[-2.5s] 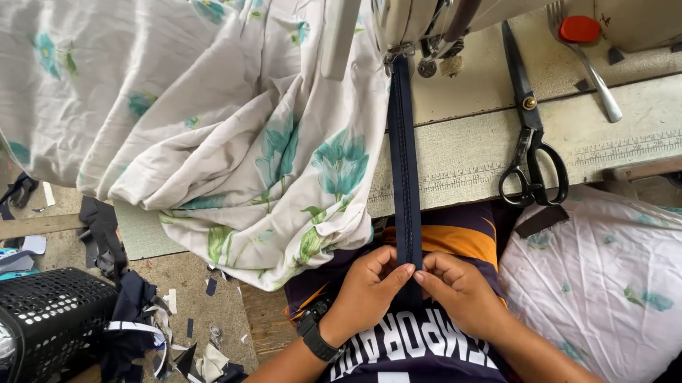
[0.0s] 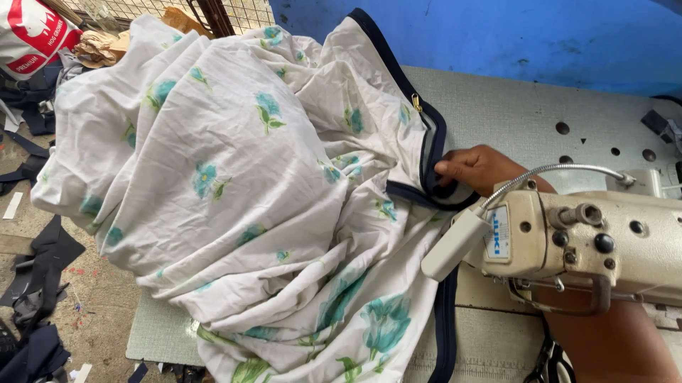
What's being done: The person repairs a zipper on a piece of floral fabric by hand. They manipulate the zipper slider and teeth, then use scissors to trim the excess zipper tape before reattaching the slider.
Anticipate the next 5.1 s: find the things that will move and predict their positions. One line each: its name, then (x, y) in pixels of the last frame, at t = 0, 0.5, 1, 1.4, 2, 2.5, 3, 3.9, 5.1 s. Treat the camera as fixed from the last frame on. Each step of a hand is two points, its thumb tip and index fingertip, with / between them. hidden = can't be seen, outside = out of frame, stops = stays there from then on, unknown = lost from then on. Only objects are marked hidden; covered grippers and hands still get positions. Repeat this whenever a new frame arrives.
navy zipper tape: (445, 309) (425, 356) (440, 361) (447, 362) (452, 366) (441, 373) (452, 374) (455, 360) (469, 350)
right hand: (438, 167)/(439, 186) (516, 247)/(521, 236) outside outside outside outside outside outside outside

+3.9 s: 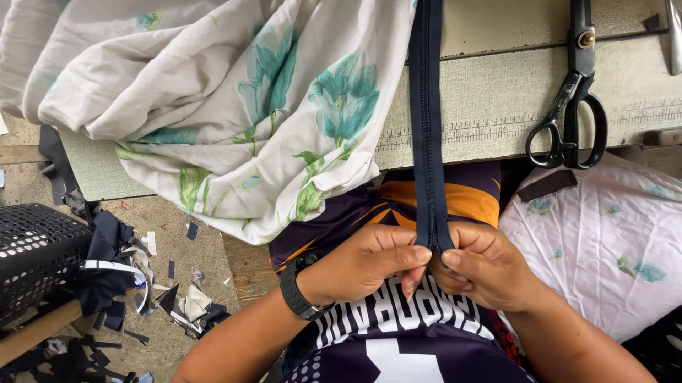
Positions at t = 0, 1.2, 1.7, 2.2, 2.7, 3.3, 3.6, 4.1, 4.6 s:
navy zipper tape: (426, 133) (430, 103) (431, 95) (435, 89) (437, 85) (427, 83) (421, 88) stops
gold zipper slider: hidden (514, 219) (518, 200) (516, 187) (510, 163) (516, 166) (517, 157) (510, 171) (506, 173)
left hand: (428, 254)/(413, 279) (481, 208)/(469, 209) (484, 201)/(480, 194) (493, 183)/(489, 162) (492, 163)/(493, 173) (460, 132)/(470, 139) (482, 159)/(483, 163) (493, 172)/(496, 168) (495, 172)/(500, 161)
right hand: (447, 257)/(451, 268) (506, 233)/(506, 205) (507, 210)/(511, 191) (525, 192)/(529, 177) (509, 174)/(508, 170) (490, 174)/(493, 155) (521, 169)/(530, 148) (517, 182)/(524, 166) (518, 178)/(514, 165)

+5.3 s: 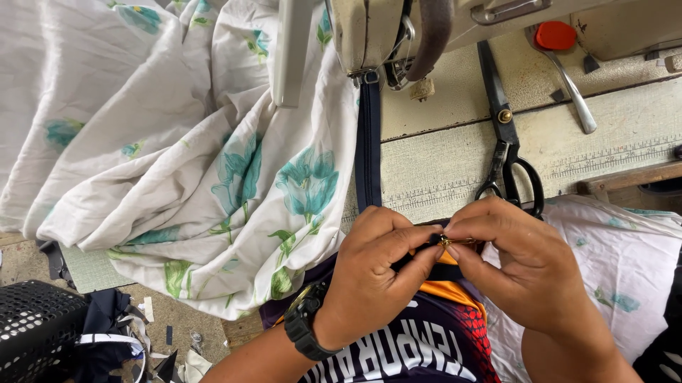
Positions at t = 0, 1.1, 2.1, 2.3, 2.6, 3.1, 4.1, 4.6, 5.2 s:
gold zipper slider: (444, 242) (393, 210) (384, 234) (383, 237) (381, 232) (381, 234) (403, 249) (403, 255) (401, 256)
left hand: (438, 247)/(438, 228) (386, 225)/(387, 214) (374, 239)/(383, 233) (379, 241)/(383, 232) (374, 236)/(381, 229) (376, 239)/(387, 227) (402, 258)/(406, 252) (402, 262)/(407, 256) (400, 263)/(407, 255)
right hand: (450, 246)/(448, 236) (427, 211)/(425, 201) (405, 249)/(391, 244) (405, 256)/(389, 251) (402, 253)/(409, 234) (409, 250)/(408, 241) (422, 256)/(423, 264) (421, 257)/(429, 269) (422, 261)/(421, 260)

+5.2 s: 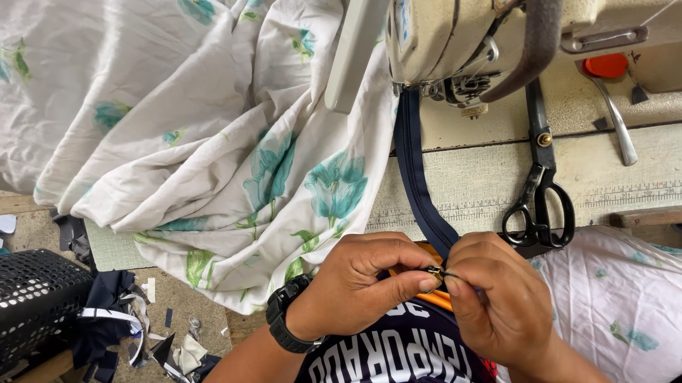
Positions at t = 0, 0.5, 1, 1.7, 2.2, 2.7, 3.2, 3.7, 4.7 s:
navy zipper tape: (415, 189) (414, 186) (414, 187) (430, 185) (433, 187) (436, 185) (442, 190) (442, 191) (436, 189)
gold zipper slider: (435, 272) (441, 265) (439, 270) (430, 254) (436, 262) (431, 258) (441, 272) (446, 268) (459, 271)
left hand: (434, 280)/(440, 272) (440, 273)/(437, 266) (443, 277)/(435, 280) (428, 262)/(429, 239) (434, 274)/(432, 255) (428, 265)/(430, 246) (437, 279)/(441, 256) (438, 272)/(444, 258) (452, 268)/(459, 259)
right hand: (456, 280)/(453, 278) (458, 270)/(456, 269) (453, 277)/(448, 287) (448, 265)/(438, 262) (448, 275)/(444, 274) (435, 268)/(432, 267) (450, 270)/(447, 271) (452, 280)/(450, 257) (465, 276)/(462, 262)

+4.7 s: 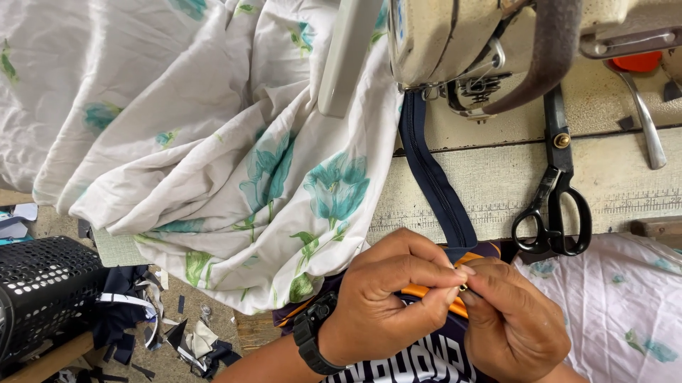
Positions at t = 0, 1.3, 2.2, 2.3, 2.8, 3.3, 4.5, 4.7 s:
gold zipper slider: (461, 287) hidden (448, 289) (449, 291) (443, 279) (443, 286) (450, 276) (452, 273)
left hand: (454, 282)/(461, 275) (449, 288)/(456, 286) (444, 294)/(449, 283) (445, 294)/(449, 279) (441, 284)/(424, 274) (446, 294)/(432, 302) (451, 282)/(453, 269) (449, 276)/(447, 271)
right hand: (469, 289)/(467, 274) (466, 295)/(458, 294) (461, 294)/(452, 290) (460, 291)/(449, 286) (459, 289)/(448, 275) (458, 294)/(450, 281) (458, 284)/(460, 294) (460, 286)/(456, 292)

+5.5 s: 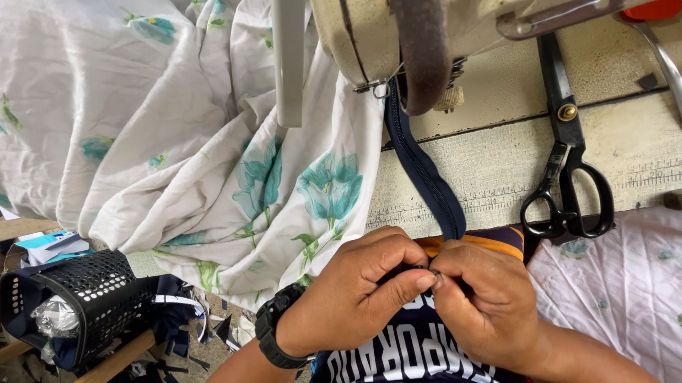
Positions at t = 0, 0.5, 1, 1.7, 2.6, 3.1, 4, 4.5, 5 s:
navy zipper tape: (436, 191) (438, 188) (435, 189) (452, 185) (461, 184) (450, 185) (446, 193) (429, 185) (409, 179)
gold zipper slider: (434, 273) (419, 256) (423, 256) (430, 257) (426, 264) (426, 288) (438, 308) (408, 263) (403, 258)
left hand: (426, 272)/(419, 275) (421, 264)/(428, 238) (424, 257)/(430, 257) (424, 259)/(418, 244) (427, 273)/(414, 280) (421, 287)/(407, 301) (430, 306)/(440, 294) (408, 269)/(417, 251) (404, 255)/(413, 245)
right hand: (433, 273)/(428, 278) (439, 258)/(444, 275) (440, 270)/(441, 282) (443, 262)/(443, 272) (440, 268)/(437, 276) (433, 305)/(432, 286) (433, 317)/(441, 298) (421, 268)/(419, 270) (416, 263)/(435, 288)

